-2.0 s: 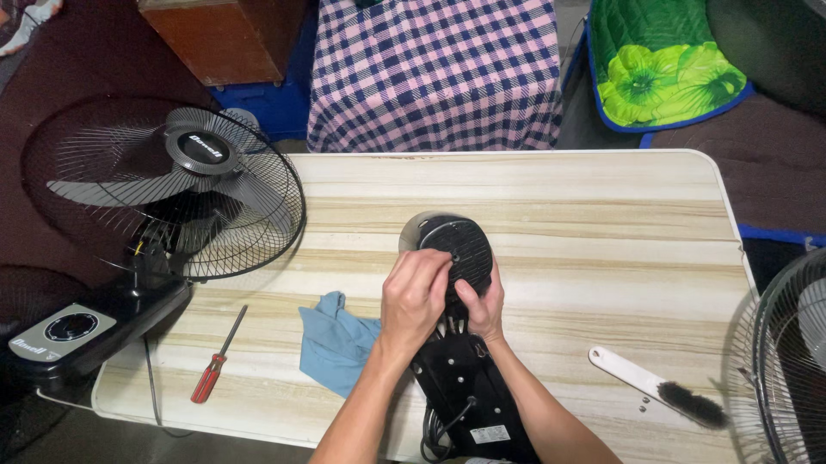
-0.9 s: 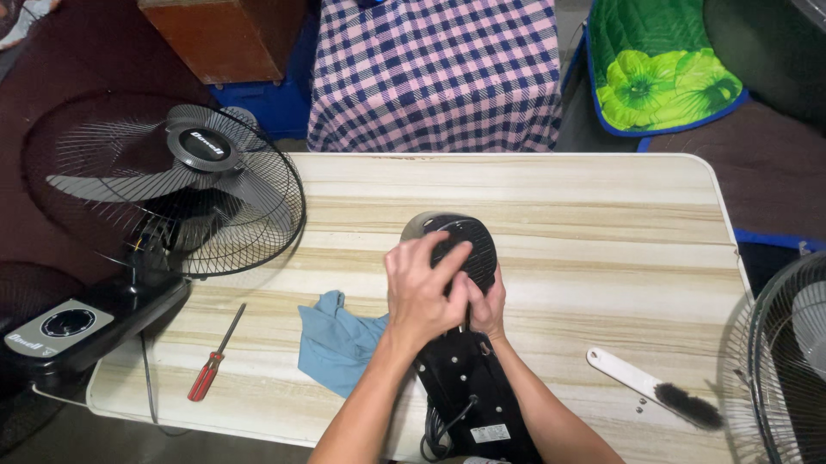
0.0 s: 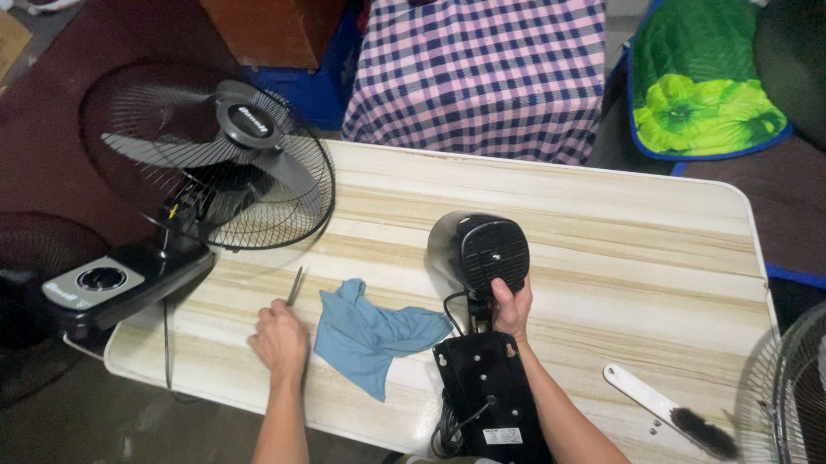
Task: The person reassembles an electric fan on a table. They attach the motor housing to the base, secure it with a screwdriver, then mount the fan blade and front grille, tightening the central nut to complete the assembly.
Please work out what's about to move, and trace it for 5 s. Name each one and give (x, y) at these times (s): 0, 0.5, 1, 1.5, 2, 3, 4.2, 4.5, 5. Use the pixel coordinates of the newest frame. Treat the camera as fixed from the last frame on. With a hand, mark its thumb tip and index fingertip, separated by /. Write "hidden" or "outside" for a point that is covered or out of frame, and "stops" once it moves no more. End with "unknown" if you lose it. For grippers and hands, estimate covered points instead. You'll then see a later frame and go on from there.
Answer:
red-handled screwdriver: (285, 314) (472, 272) (516, 285) (488, 285) (528, 279) (447, 258) (479, 269) (488, 269) (533, 277)
small silver screw: (497, 256) (497, 256) (497, 256) (497, 256) (478, 253) (441, 246) (465, 253) (470, 252) hidden
left hand: (289, 308)/(283, 303) (432, 264)/(437, 233) (482, 295)/(495, 278) (467, 259)/(462, 254) (503, 271)/(508, 255) (443, 244)/(440, 237) (464, 255)/(464, 246) (470, 256)/(470, 246) (494, 277)/(508, 256)

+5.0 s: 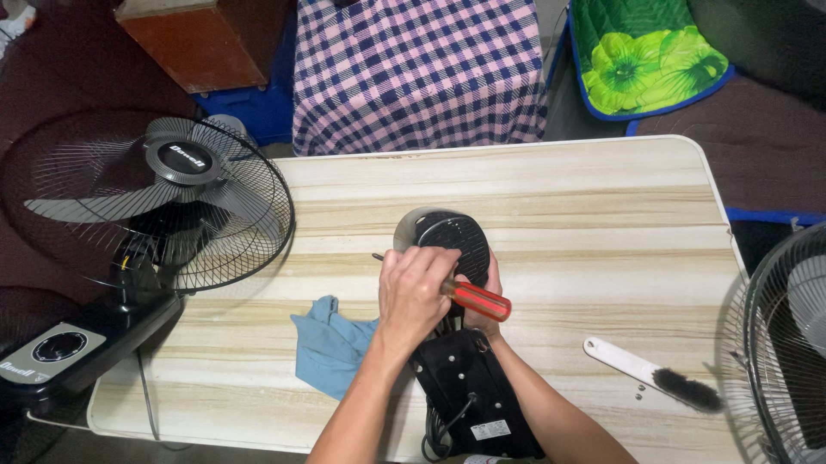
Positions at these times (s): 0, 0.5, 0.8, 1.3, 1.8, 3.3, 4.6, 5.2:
red-handled screwdriver: (449, 286) (470, 282) (460, 273) (452, 277) (437, 245) (503, 308) (495, 282) (475, 257)
left hand: (446, 275)/(456, 253) (465, 267)/(468, 261) (461, 274)/(464, 260) (459, 264)/(454, 262) (441, 260)/(426, 233) (497, 314)/(506, 291) (530, 279)/(501, 259) (501, 265)/(494, 255)
right hand: (457, 276)/(477, 240) (466, 276)/(482, 245) (466, 283)/(480, 246) (464, 279)/(483, 246) (464, 279)/(474, 243) (460, 284)/(474, 262) (460, 277)/(477, 273) (458, 277)/(471, 273)

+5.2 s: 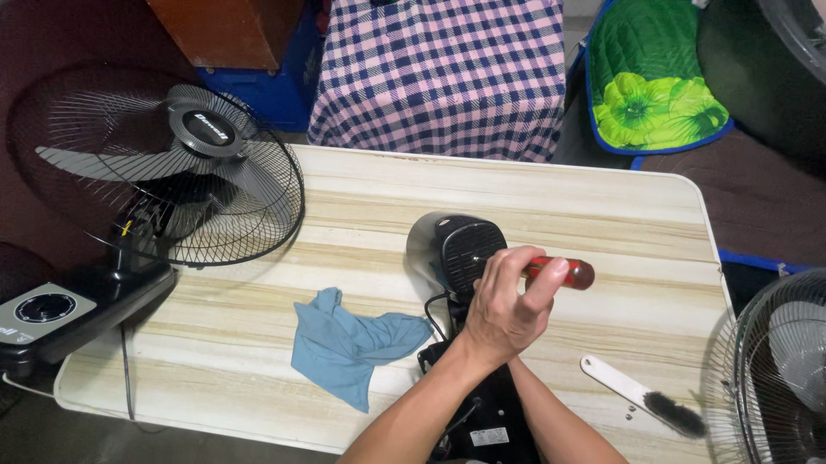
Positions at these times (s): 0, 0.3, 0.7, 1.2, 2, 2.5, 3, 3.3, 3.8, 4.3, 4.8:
black fan motor and base assembly: (465, 330) (464, 329) (465, 331) (463, 329) (462, 328) (461, 328) (461, 327) (462, 327) (465, 330) (470, 336) (480, 342)
red-handled screwdriver: (530, 268) (536, 288) (535, 274) (542, 277) (536, 270) (534, 274) (535, 270) (535, 268) (528, 270) (533, 272) (547, 295)
left hand: (547, 280)/(563, 267) (554, 294)/(557, 260) (538, 281)/(551, 256) (558, 287)/(571, 260) (550, 281)/(562, 254) (547, 283)/(554, 254) (558, 287)/(561, 253) (558, 291)/(563, 255) (567, 284)/(556, 252) (559, 300)/(591, 277) (560, 310)/(585, 291)
right hand: (477, 290)/(491, 288) (481, 291)/(493, 288) (483, 293)/(492, 288) (487, 295)/(496, 287) (493, 296)/(498, 283) (495, 296)/(498, 280) (496, 296)/(499, 279) (497, 297)/(498, 277) (495, 296)/(495, 274) (490, 292)/(488, 267) (499, 293)/(490, 260)

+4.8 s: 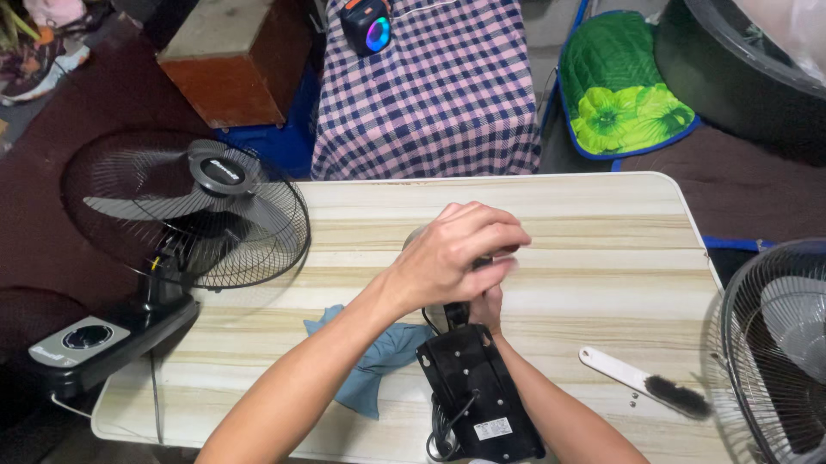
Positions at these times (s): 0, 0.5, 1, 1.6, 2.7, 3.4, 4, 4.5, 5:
red-handled screwdriver: (490, 253) (507, 257) (507, 256) (512, 256) (511, 247) (507, 244) (507, 249) (505, 253) (498, 243)
left hand: (505, 266)/(520, 243) (509, 272)/(529, 252) (519, 270)/(529, 249) (524, 268)/(537, 247) (528, 262)/(543, 248) (524, 258)/(540, 247) (529, 266)/(538, 254) (530, 273)/(536, 253) (534, 249)/(526, 247)
right hand: (472, 276)/(466, 251) (474, 279)/(476, 255) (472, 281)/(476, 255) (470, 279)/(478, 255) (467, 279)/(471, 259) (466, 282)/(469, 259) (465, 281)/(471, 259) (466, 279)/(471, 260) (469, 282)/(459, 280)

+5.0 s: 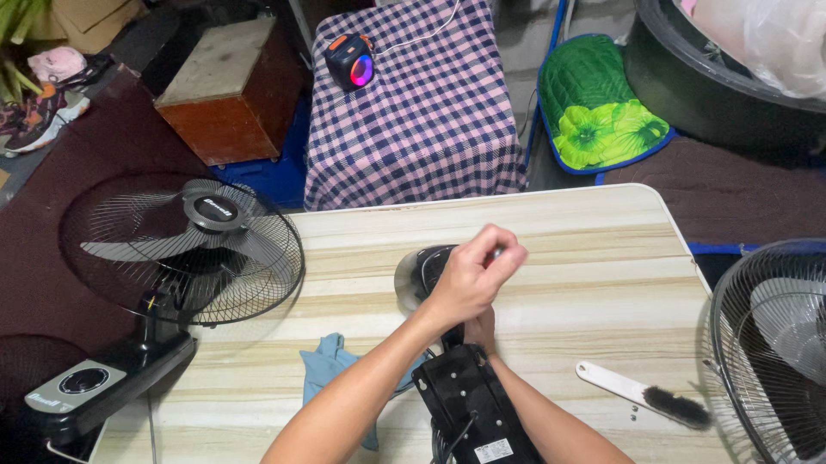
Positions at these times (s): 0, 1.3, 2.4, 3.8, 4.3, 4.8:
black fan motor and base assembly: (457, 344) (450, 346) (453, 347) (448, 356) (467, 357) (488, 362)
red-handled screwdriver: (484, 256) (472, 277) (468, 300) (363, 313) (349, 324) (373, 333)
left hand: (518, 261)/(511, 259) (503, 271)/(501, 278) (505, 313)/(475, 308) (360, 300)/(365, 305) (286, 332)/(311, 320) (332, 339)/(347, 332)
right hand: (464, 298)/(455, 296) (445, 306)/(455, 286) (467, 308)/(452, 304) (426, 335)/(447, 275) (443, 332)/(468, 270) (467, 329)/(496, 264)

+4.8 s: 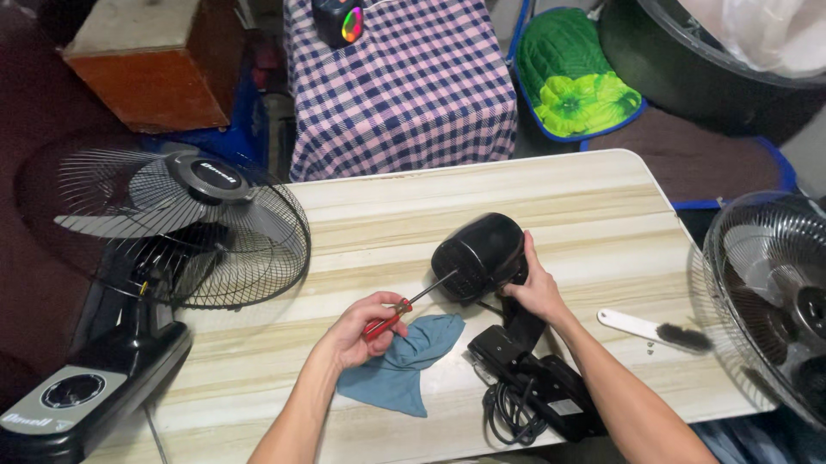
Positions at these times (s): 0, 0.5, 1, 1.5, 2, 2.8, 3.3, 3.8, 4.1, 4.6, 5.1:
black fan motor and base assembly: (519, 322) (520, 328) (520, 334) (509, 321) (486, 330) (489, 319) (483, 331) stops
red-handled screwdriver: (407, 304) (411, 311) (396, 316) (345, 324) (328, 327) (315, 312) stops
blue cloth: (395, 363) (395, 363) (395, 363) (340, 345) (319, 345) (307, 325) stops
white brush with black bristles: (653, 331) (653, 331) (653, 331) (653, 331) (653, 331) (653, 331) (653, 331) (665, 318) (658, 305) (704, 299) (712, 305)
round black slotted motor cover: hidden hidden hidden outside outside outside outside outside outside outside (561, 284)
left hand: (390, 310)/(401, 303) (401, 310)/(410, 317) (388, 316)/(397, 324) (347, 327)/(338, 321) (327, 331)/(316, 322) (387, 350)/(376, 335) (576, 337)/(578, 331) (636, 323)/(641, 316) (623, 316)/(623, 308) (660, 304)/(651, 297) (520, 297)/(513, 280)
right hand: (506, 292)/(532, 229) (505, 293)/(532, 231) (509, 299)/(532, 234) (501, 277)/(533, 212) (471, 303)/(486, 254) (493, 331)/(504, 304) (601, 349)/(603, 341) (683, 362)/(684, 358) (781, 353)/(782, 350) (819, 335)/outside (596, 331)/(615, 296)

